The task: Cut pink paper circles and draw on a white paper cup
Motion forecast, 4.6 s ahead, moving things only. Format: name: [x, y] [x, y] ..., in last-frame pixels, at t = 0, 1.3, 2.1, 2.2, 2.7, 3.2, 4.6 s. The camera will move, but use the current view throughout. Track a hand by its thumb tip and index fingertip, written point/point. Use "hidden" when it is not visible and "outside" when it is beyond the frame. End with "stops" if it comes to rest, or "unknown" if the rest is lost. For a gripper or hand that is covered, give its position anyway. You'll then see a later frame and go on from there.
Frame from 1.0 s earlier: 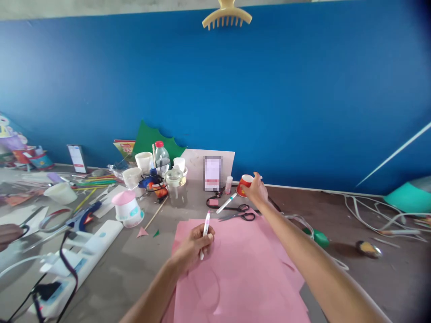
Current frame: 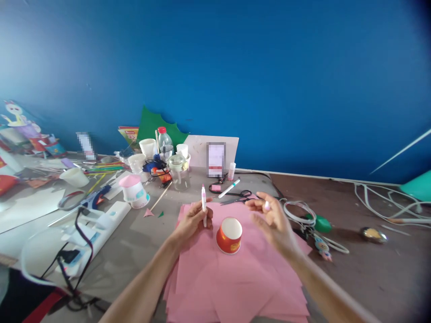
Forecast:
red paper cup: [230, 235] [233, 237] [231, 234] [232, 234] [235, 255] [235, 255] [232, 238]
white marker with pink tip: [204, 206] [265, 212] [269, 213] [266, 216] [235, 221] [237, 223] [256, 221]
small white marker cap: [267, 205] hidden hidden hidden hidden hidden [256, 209]
left hand: [208, 209]/[212, 201] [234, 254]/[232, 218] [234, 247]/[228, 217] [231, 243]/[230, 217] [225, 241]/[241, 225] [202, 210]/[223, 207] [230, 239]/[228, 216]
right hand: [252, 214]/[257, 195] [261, 212]/[263, 212] [271, 205]/[262, 209] [267, 208]/[257, 212] [240, 227]/[239, 234] [247, 223]/[244, 212] [250, 219]/[244, 214]

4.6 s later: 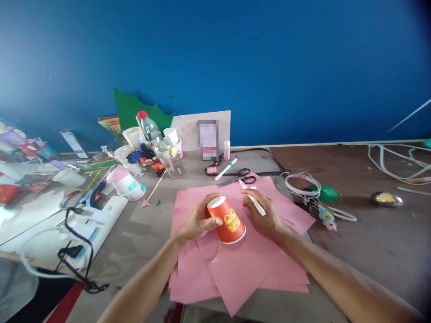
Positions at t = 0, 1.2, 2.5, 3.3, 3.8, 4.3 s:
red paper cup: [226, 221] [233, 240] stops
white marker with pink tip: [253, 199] [256, 202] [249, 198] [243, 227] stops
small white marker cap: [253, 188] [254, 189] hidden [240, 214] stops
left hand: [223, 222]/[223, 199] [237, 266]/[242, 223] [218, 224]/[227, 207] [218, 222]/[226, 212] stops
right hand: [247, 198]/[241, 194] [247, 200]/[243, 194] [243, 203]/[237, 194] [239, 257]/[229, 224] stops

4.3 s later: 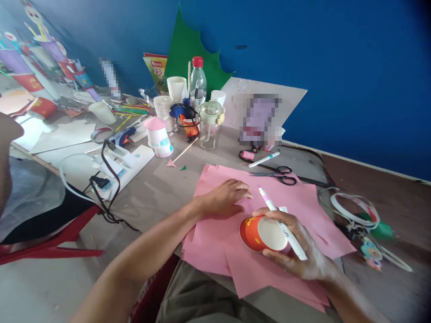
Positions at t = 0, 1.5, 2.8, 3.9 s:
white marker with pink tip: [283, 224] [284, 225] [285, 226] [312, 201]
left hand: [242, 209]/[254, 201] [251, 206]/[261, 201] [259, 233]/[271, 214] [255, 223]/[274, 232]
right hand: [265, 248]/[266, 216] [264, 248]/[269, 216] [262, 248]/[271, 216] [318, 203]/[300, 196]

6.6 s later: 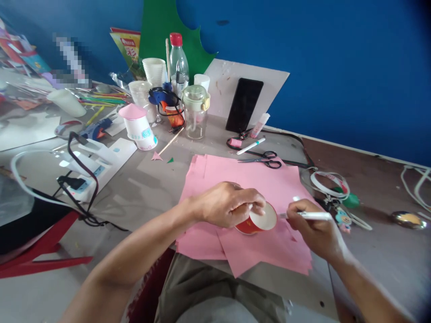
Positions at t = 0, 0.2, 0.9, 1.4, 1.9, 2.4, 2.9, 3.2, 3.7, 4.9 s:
red paper cup: [257, 219] [257, 218] [257, 219] [257, 220] [257, 219] [257, 219] [256, 218] [257, 218] [255, 214] [270, 150]
white marker with pink tip: [307, 215] [312, 257] [264, 278] [248, 268] [241, 262] [243, 268] [272, 290] [295, 283] [305, 215] [289, 143]
small white marker cap: [296, 199] [304, 228] [271, 259] [255, 244] [249, 240] [252, 251] [278, 268] [301, 262] [319, 206] [302, 143]
left hand: [243, 205]/[265, 209] [244, 204]/[265, 210] [245, 205]/[263, 209] [244, 205]/[263, 209] [245, 205]/[263, 210] [243, 205]/[263, 209] [244, 203]/[264, 210] [243, 204]/[264, 209] [249, 194]/[258, 196] [237, 201]/[235, 168]
right hand: [288, 210]/[289, 219] [289, 244]/[288, 246] [254, 264]/[244, 258] [240, 252]/[231, 242] [234, 247]/[226, 238] [238, 258]/[230, 251] [262, 276]/[254, 269] [284, 273]/[276, 267] [279, 228]/[288, 200] [267, 150]/[284, 134]

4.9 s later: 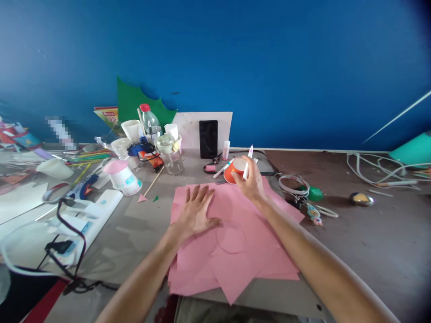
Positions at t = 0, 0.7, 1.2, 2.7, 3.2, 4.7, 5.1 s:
white marker with pink tip: [248, 162] [257, 158] [258, 158] [252, 161] [224, 189] [226, 203] [225, 204]
small white marker cap: [256, 161] [267, 157] [266, 158] [260, 160] [229, 184] [228, 197] [226, 197]
pink paper sheet with round cutout: [230, 215] [230, 215] [229, 209] [225, 216] [222, 217] [238, 232] [238, 233]
left hand: [222, 222]/[214, 192] [209, 200]/[213, 199] [206, 197]/[211, 198] [203, 200]/[203, 189] [203, 200]/[204, 192] [209, 208]/[207, 198] [207, 205]/[207, 199]
right hand: [234, 171]/[242, 157] [242, 167]/[252, 153] [242, 167]/[251, 153] [241, 171]/[245, 156] [221, 207]/[216, 187] [225, 217]/[218, 204] [227, 211]/[218, 207]

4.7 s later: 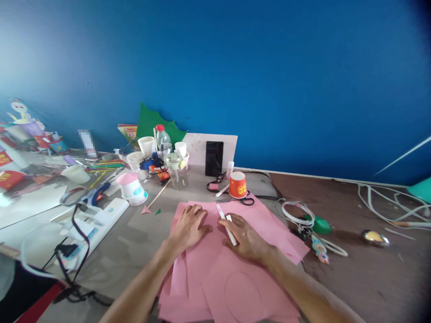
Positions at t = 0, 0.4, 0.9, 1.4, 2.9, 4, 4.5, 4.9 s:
white marker with pink tip: [226, 224] [225, 225] [237, 212] [242, 208] [291, 185] [260, 198] [228, 211] [219, 220]
small white marker cap: [229, 218] [227, 218] [241, 206] [245, 202] [304, 187] [266, 196] [241, 222] [227, 222]
pink paper sheet with round cutout: [236, 258] [235, 258] [229, 251] [228, 249] [216, 199] [191, 182] [207, 196] [216, 199]
left hand: [210, 227]/[208, 216] [208, 225]/[208, 217] [203, 217]/[204, 221] [204, 214]/[205, 219] [200, 204]/[199, 206] [186, 193]/[185, 195] [201, 204]/[199, 210] [212, 215]/[204, 229]
right hand: [224, 239]/[218, 225] [227, 234]/[218, 228] [234, 220]/[228, 210] [238, 215]/[232, 204] [273, 192]/[278, 180] [250, 204]/[253, 195] [235, 232]/[228, 221] [214, 238]/[211, 218]

